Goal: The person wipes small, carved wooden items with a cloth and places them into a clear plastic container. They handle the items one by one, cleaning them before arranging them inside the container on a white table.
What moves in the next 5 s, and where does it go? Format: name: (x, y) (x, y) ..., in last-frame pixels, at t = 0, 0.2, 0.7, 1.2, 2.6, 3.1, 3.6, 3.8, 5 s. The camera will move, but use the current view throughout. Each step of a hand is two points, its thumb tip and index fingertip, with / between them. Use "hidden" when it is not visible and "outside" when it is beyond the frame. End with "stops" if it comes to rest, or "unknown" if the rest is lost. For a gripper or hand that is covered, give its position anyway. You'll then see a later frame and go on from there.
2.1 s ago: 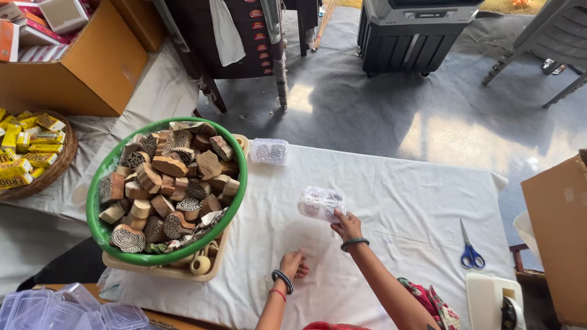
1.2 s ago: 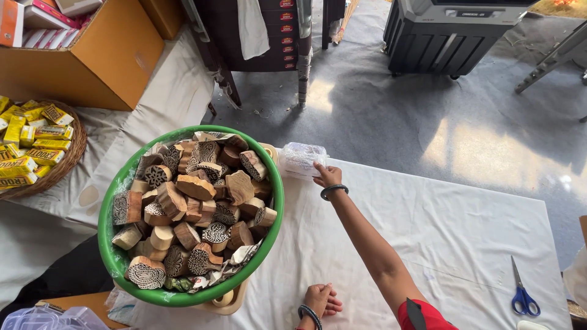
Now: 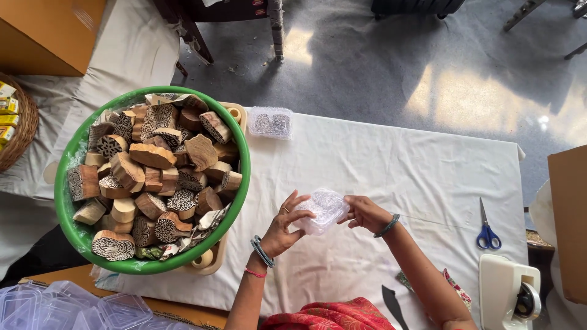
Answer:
clear plastic container with carved blocks: (319, 211) (314, 200) (289, 159) (270, 118) (289, 175) stops
red and green patterned cloth: (451, 287) (451, 287) hidden hidden (430, 285) (446, 322) (458, 302) (451, 288) (449, 284)
left hand: (307, 233)/(313, 213) (295, 220)/(285, 186) (292, 211)/(295, 211) (308, 237)/(314, 243) (282, 231)/(284, 236) (315, 252)/(311, 246) (274, 266)/(274, 261) (232, 251)/(235, 246) (327, 227)/(347, 232)
right hand: (345, 197)/(336, 205) (338, 205)/(334, 195) (318, 165)/(316, 171) (292, 128)/(297, 136) (424, 299)/(419, 296) (501, 320)/(497, 315) (467, 316)/(463, 300) (445, 306)/(456, 290) (454, 290)/(453, 281)

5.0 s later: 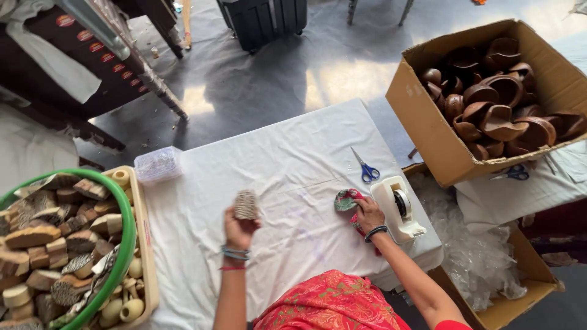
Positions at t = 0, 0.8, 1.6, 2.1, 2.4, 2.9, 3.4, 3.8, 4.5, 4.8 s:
red and green patterned cloth: (351, 205) (304, 210) (323, 235) (311, 225) (319, 222) (311, 213) (307, 215) (309, 231) (315, 245) (316, 223)
owl-pattern carved wooden block: (246, 205) (300, 208) (308, 208) (297, 210) (287, 209) (303, 212) (301, 211) (300, 210) (297, 209) (305, 217)
left hand: (232, 205)/(251, 202) (292, 207)/(305, 201) (301, 206)/(307, 203) (287, 203)/(296, 200) (273, 200)/(285, 197) (296, 201)/(305, 200) (291, 205)/(307, 201) (282, 200)/(306, 198) (278, 201)/(298, 199) (293, 202)/(307, 199)
right hand: (356, 207)/(353, 201) (302, 226)/(302, 221) (317, 210)/(316, 203) (305, 216)/(307, 198) (320, 216)/(318, 200) (315, 211)/(306, 195) (312, 222)/(301, 209) (311, 232)/(299, 224) (314, 238)/(300, 227) (317, 215)/(304, 198)

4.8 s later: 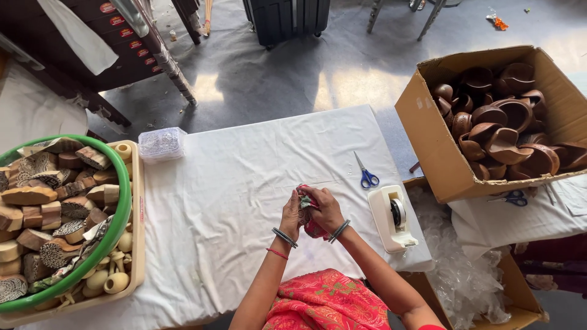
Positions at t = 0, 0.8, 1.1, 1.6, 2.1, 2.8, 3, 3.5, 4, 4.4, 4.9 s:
red and green patterned cloth: (312, 215) (304, 213) (305, 224) (309, 214) (313, 217) (322, 215) (308, 197) (322, 209) (309, 236) (316, 219) (322, 225)
owl-pattern carved wooden block: (302, 207) (292, 196) (290, 199) (299, 194) (299, 196) (298, 198) (296, 195) (297, 201) (301, 210) (303, 211) (297, 214)
left hand: (291, 191)/(306, 191) (278, 185)/(292, 186) (273, 189)/(285, 189) (281, 194)/(286, 187) (296, 199)/(291, 186) (295, 202)/(285, 185) (298, 199)/(295, 189) (296, 205)/(284, 191) (293, 202)/(299, 195) (293, 202)/(305, 205) (284, 202)/(284, 197)
right hand: (313, 207)/(303, 188) (302, 206)/(303, 183) (302, 211)/(304, 202) (311, 199)/(312, 185) (314, 200)/(312, 191) (322, 204)/(324, 194) (309, 217)/(304, 196) (330, 203)/(324, 192) (307, 211)/(310, 210) (319, 214)/(308, 200) (326, 222)/(321, 211)

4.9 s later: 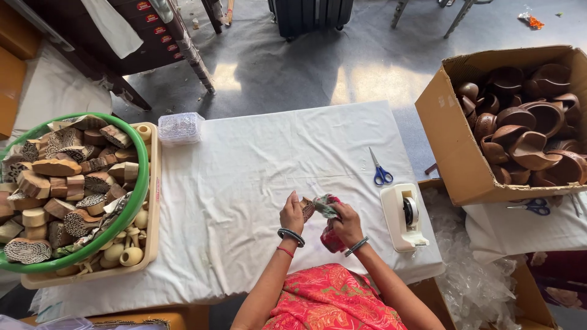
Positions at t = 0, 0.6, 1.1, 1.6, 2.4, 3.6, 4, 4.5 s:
red and green patterned cloth: (329, 220) (311, 224) (311, 207) (299, 200) (316, 223) (381, 219) (379, 213) (375, 221)
owl-pattern carved wooden block: (305, 208) (299, 210) (305, 209) (300, 204) (295, 203) (294, 183) (290, 184) (290, 184)
left hand: (293, 194)/(293, 190) (285, 190)/(290, 184) (295, 189)/(304, 192) (284, 187)/(306, 183) (278, 189)/(294, 193) (279, 221)/(288, 223) (276, 218)/(284, 219) (271, 221)/(279, 223)
right hand: (333, 217)/(329, 206) (317, 217)/(307, 206) (313, 205)/(308, 191) (301, 209)/(297, 196) (319, 202)/(314, 195) (296, 197)/(293, 168) (400, 217)/(403, 213) (411, 210)/(412, 210)

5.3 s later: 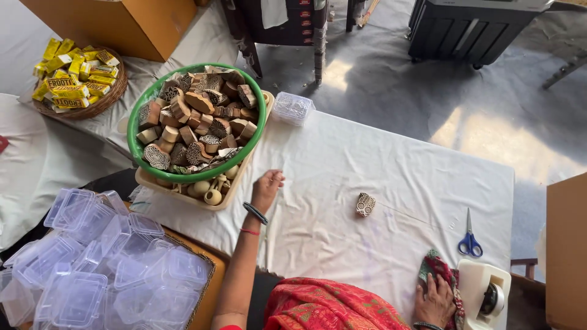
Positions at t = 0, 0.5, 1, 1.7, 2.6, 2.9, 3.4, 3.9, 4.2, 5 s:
red and green patterned cloth: (440, 280) (432, 272) (430, 274) (429, 277) (424, 274) (424, 259) (369, 209) (364, 206) (361, 215) (373, 227)
oval carved wooden block: hidden hidden hidden hidden (206, 122) (303, 167) (362, 211) (355, 208) (364, 212) (368, 218)
left hand: (280, 173)/(282, 172) (194, 107)/(185, 97) (210, 113)/(188, 84) (180, 120)/(173, 114) (198, 118)/(195, 117) (292, 157)/(306, 153) (373, 206)/(380, 206) (365, 204)/(372, 201) (358, 201)/(365, 206) (365, 202)/(367, 211)
right hand: (418, 286)/(430, 273) (422, 292)/(441, 277) (418, 294)/(436, 278) (419, 289)/(429, 277) (426, 291)/(436, 272) (429, 268)/(436, 256) (375, 219)/(378, 206) (371, 220)/(374, 207) (361, 233)/(362, 220) (381, 221)/(382, 211)

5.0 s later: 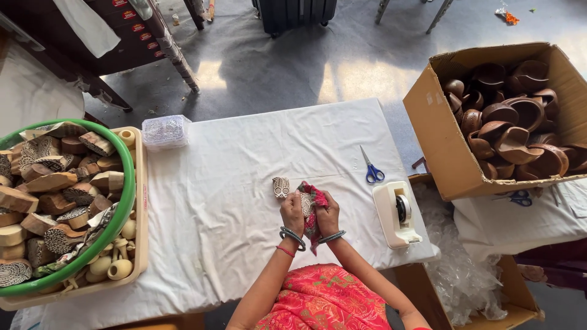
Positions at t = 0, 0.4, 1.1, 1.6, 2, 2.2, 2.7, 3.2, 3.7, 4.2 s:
red and green patterned cloth: (313, 209) (306, 209) (308, 215) (316, 215) (330, 208) (325, 214) (319, 211) (320, 212) (319, 214) (311, 231)
oval carved wooden block: (305, 204) (297, 196) (300, 194) (307, 198) (307, 198) (314, 203) (306, 205) (301, 196) (307, 194) (299, 190)
left hand: (294, 191)/(301, 197) (290, 196)/(294, 192) (292, 190)/(302, 188) (304, 195)/(308, 193) (307, 198)/(307, 192) (315, 204)/(314, 196) (309, 209)/(303, 200) (301, 198)/(294, 194) (302, 195)/(297, 195) (297, 193)/(296, 190)
right hand: (316, 200)/(313, 192) (307, 205)/(311, 188) (309, 216)/(308, 199) (323, 206)/(319, 194) (337, 203)/(331, 191) (327, 204)/(320, 192) (320, 212)/(310, 197) (320, 214)/(318, 201) (315, 203)/(316, 185) (315, 228)/(305, 211)

